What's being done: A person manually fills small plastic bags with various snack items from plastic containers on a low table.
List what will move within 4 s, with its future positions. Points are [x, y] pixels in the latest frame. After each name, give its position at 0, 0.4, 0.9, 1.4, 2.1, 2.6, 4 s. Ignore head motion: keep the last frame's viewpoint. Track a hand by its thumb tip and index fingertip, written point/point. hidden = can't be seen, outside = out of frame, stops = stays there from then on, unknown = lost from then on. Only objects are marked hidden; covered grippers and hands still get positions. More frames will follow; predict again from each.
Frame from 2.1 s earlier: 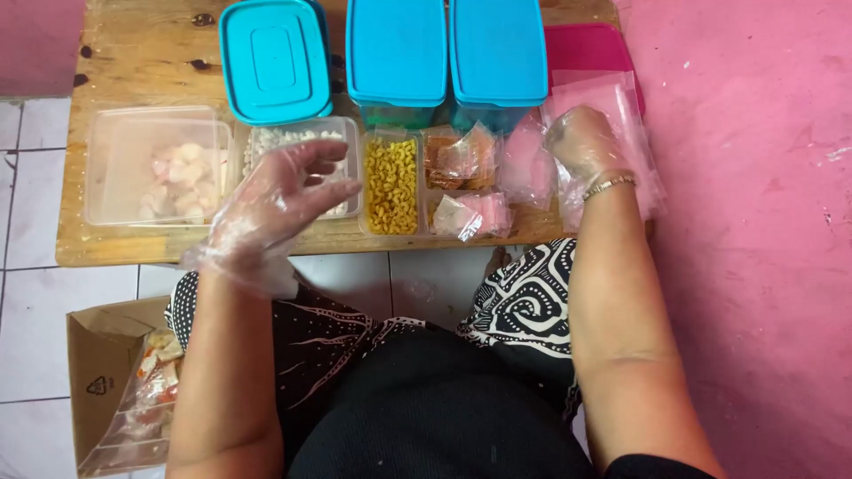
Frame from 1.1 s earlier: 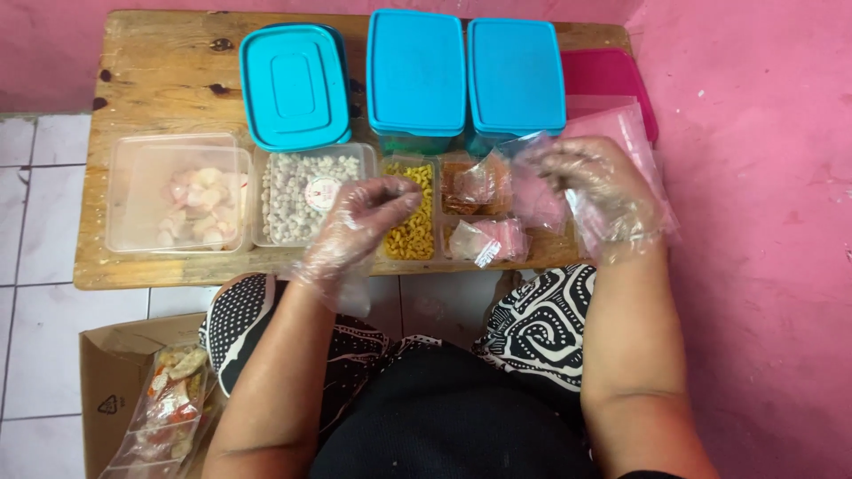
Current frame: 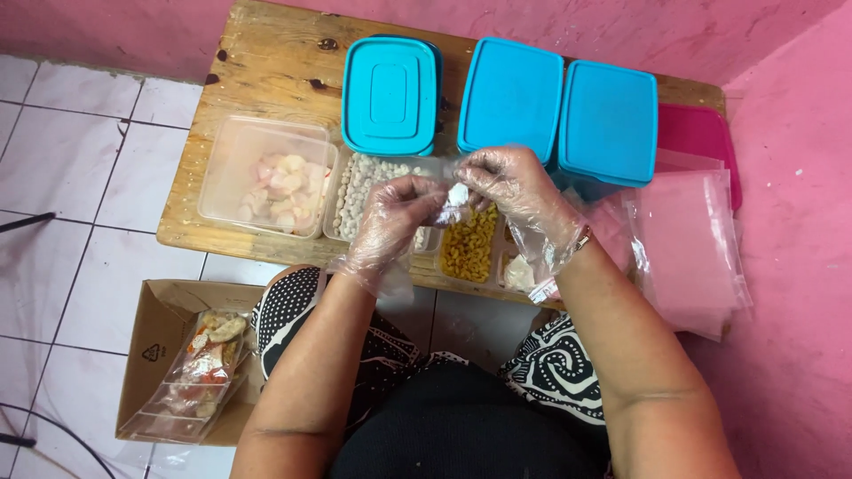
small clear plastic bag: [453, 194] [443, 194] [461, 194] [478, 209] [462, 210] [459, 214] [464, 209]
left hand: [447, 198]/[442, 195] [431, 168]/[425, 167] [451, 184]/[452, 192] [489, 216]/[476, 207] [466, 199]/[460, 203] [458, 197]/[458, 201] [465, 202]/[465, 207]
right hand: [464, 169]/[465, 173] [462, 193]/[462, 193] [483, 180]/[482, 177] [483, 178]/[479, 195] [461, 221]/[466, 204] [464, 217]/[467, 206] [463, 214]/[469, 217]

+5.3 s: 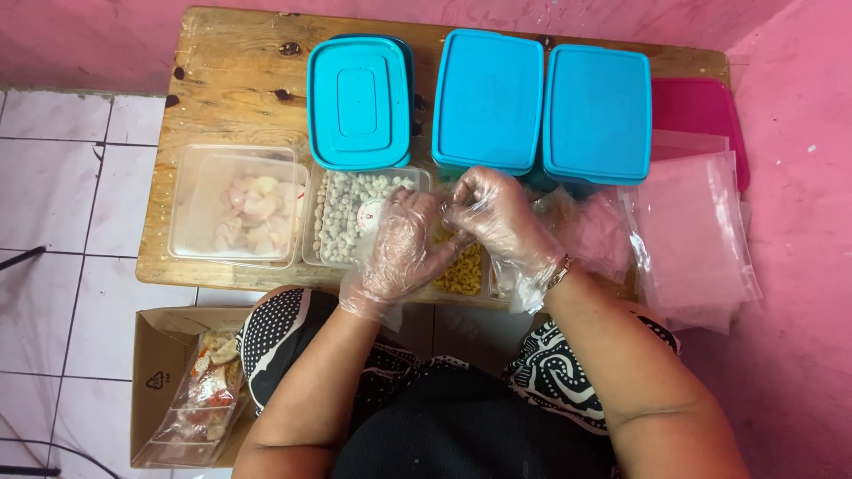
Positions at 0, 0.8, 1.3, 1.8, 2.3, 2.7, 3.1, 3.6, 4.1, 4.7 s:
small clear plastic bag: [445, 216] [425, 225] [373, 220] [327, 209] [322, 199] [327, 193] [337, 200] [355, 203] [360, 198] [360, 192]
clear container lid with round sticker: [369, 214] [369, 214] [369, 214] [370, 215] [465, 224] [477, 229] stops
left hand: [466, 239]/[452, 193] [434, 231]/[424, 217] [380, 206]/[365, 206] [341, 196]/[318, 203] [339, 186]/[321, 191] [346, 176]/[325, 194] [351, 191]/[331, 200] [363, 204]/[348, 206] [372, 212]/[358, 210] [388, 213]/[373, 186]
right hand: [452, 199]/[460, 186] [431, 228]/[437, 227] [407, 219]/[413, 203] [374, 259]/[380, 249] [466, 259]/[464, 257] [439, 247]/[458, 242] [358, 217]/[375, 207] [391, 197]/[381, 197] [371, 192]/[361, 178] [376, 189]/[358, 184]

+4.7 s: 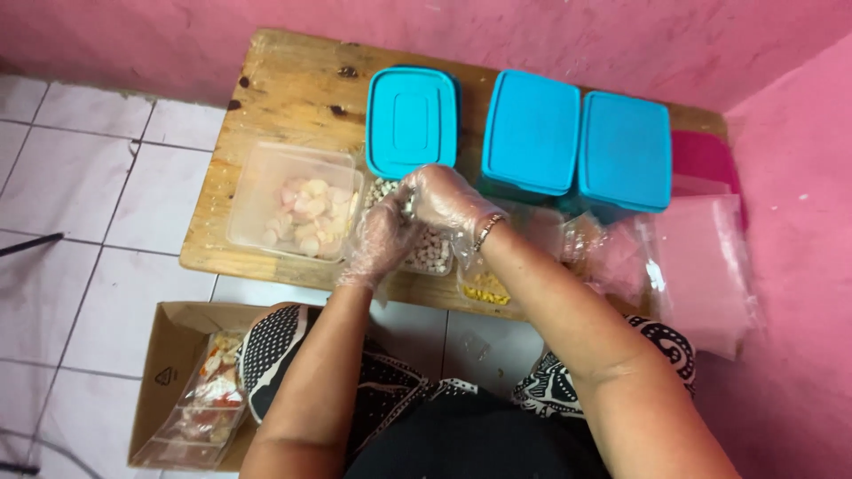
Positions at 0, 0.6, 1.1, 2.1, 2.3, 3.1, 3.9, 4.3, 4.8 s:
small clear plastic bag: [406, 205] [410, 208] [405, 213] [399, 211] [400, 204] [409, 215] [431, 223] stops
left hand: [430, 225]/[416, 202] [434, 211]/[422, 202] [425, 218]/[411, 212] [410, 211]/[400, 209] [418, 211]/[405, 205] [429, 225]/[419, 216] [431, 218]/[435, 215] [428, 209]/[434, 210] [424, 212]/[431, 219]
right hand: [417, 205]/[401, 199] [418, 203]/[402, 201] [410, 208]/[399, 205] [403, 208]/[405, 206] [403, 208]/[407, 205] [418, 206]/[421, 207] [439, 214]/[443, 219] [435, 222]/[437, 212] [440, 228]/[442, 223]

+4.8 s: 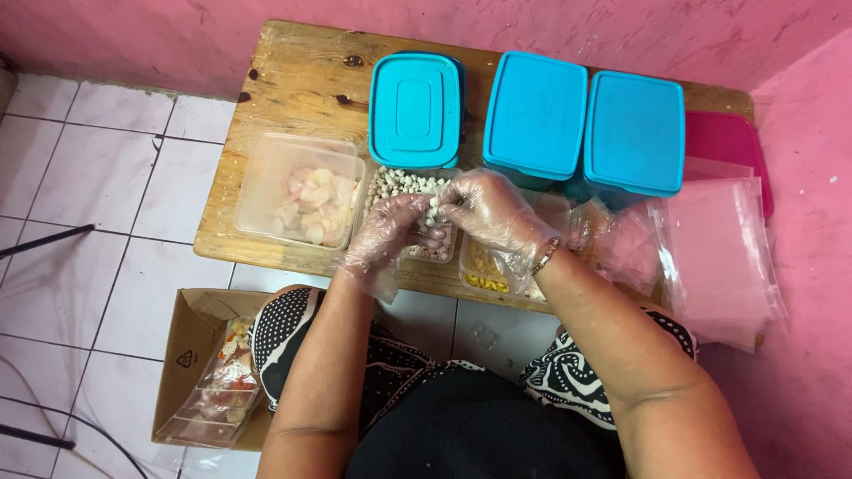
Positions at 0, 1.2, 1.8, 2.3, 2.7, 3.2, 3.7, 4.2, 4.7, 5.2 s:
small clear plastic bag: [431, 213] [426, 209] [387, 207] [390, 215] [391, 213] [406, 206] [400, 208] [392, 203] stops
left hand: [426, 198]/[434, 206] [446, 229]/[433, 214] [404, 202]/[383, 196] [403, 213]/[388, 210] [404, 214]/[390, 212] [419, 215]/[407, 213] [413, 219]/[407, 211] [401, 204]/[397, 213] [402, 208]/[400, 210] [407, 213]/[396, 207]
right hand: [443, 214]/[445, 209] [432, 217]/[434, 216] [424, 211]/[421, 208] [399, 209]/[399, 227] [414, 200]/[408, 193] [413, 203]/[401, 193] [406, 205]/[404, 206] [399, 197]/[397, 197] [398, 205]/[403, 209] [402, 209]/[401, 202]

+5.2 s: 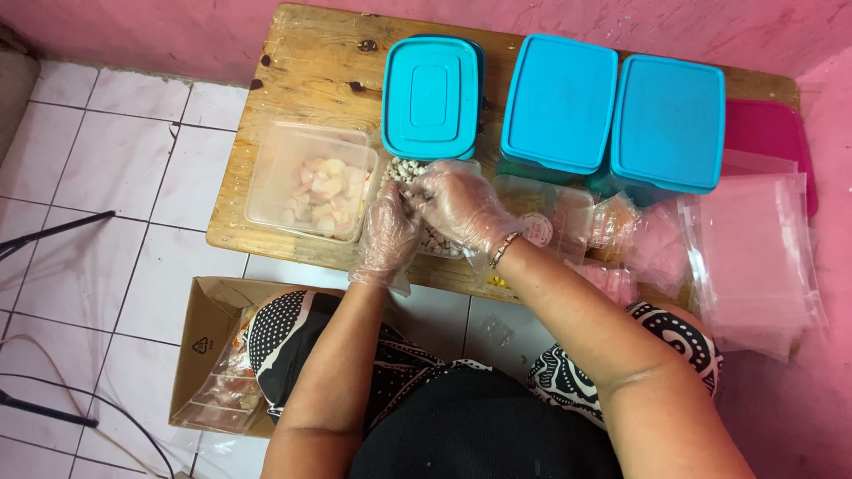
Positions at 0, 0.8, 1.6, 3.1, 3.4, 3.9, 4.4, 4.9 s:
left hand: [422, 206]/[411, 200] [415, 191]/[413, 193] [414, 192]/[408, 197] [410, 188]/[406, 181] [422, 198]/[414, 192] [390, 194]/[407, 199] [422, 210]/[406, 198] [421, 213]/[411, 200]
right hand: [417, 202]/[416, 195] [427, 189]/[427, 182] [423, 203]/[430, 188] [417, 198]/[420, 193] [421, 193]/[420, 187] [426, 194]/[429, 193] [422, 204]/[423, 201] [425, 203]/[417, 199]

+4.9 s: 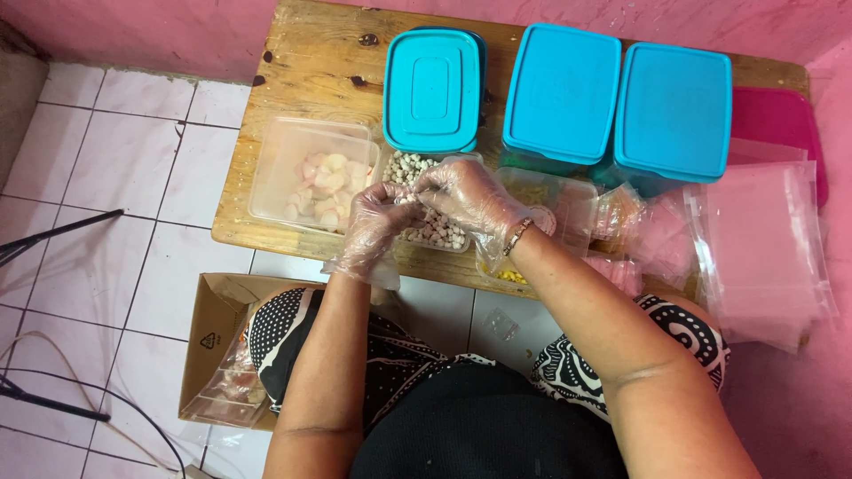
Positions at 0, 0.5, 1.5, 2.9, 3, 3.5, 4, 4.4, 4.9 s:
small clear plastic bag: [414, 205] [415, 206] [415, 207] [418, 208] [416, 211] [422, 215] [428, 219] [428, 218] [465, 234]
left hand: [422, 208]/[412, 195] [418, 200]/[408, 200] [413, 199]/[407, 195] [415, 201]/[408, 197] [417, 203]/[408, 197] [418, 201]/[414, 200] [428, 210]/[420, 207] [420, 193]/[414, 200] [466, 216]/[457, 220]
right hand: [426, 198]/[418, 194] [426, 197]/[414, 188] [426, 198]/[418, 185] [423, 207]/[427, 204] [424, 210]/[426, 205] [431, 203]/[435, 203] [435, 210]/[437, 208] [446, 205]/[453, 203] [566, 234]/[577, 236]

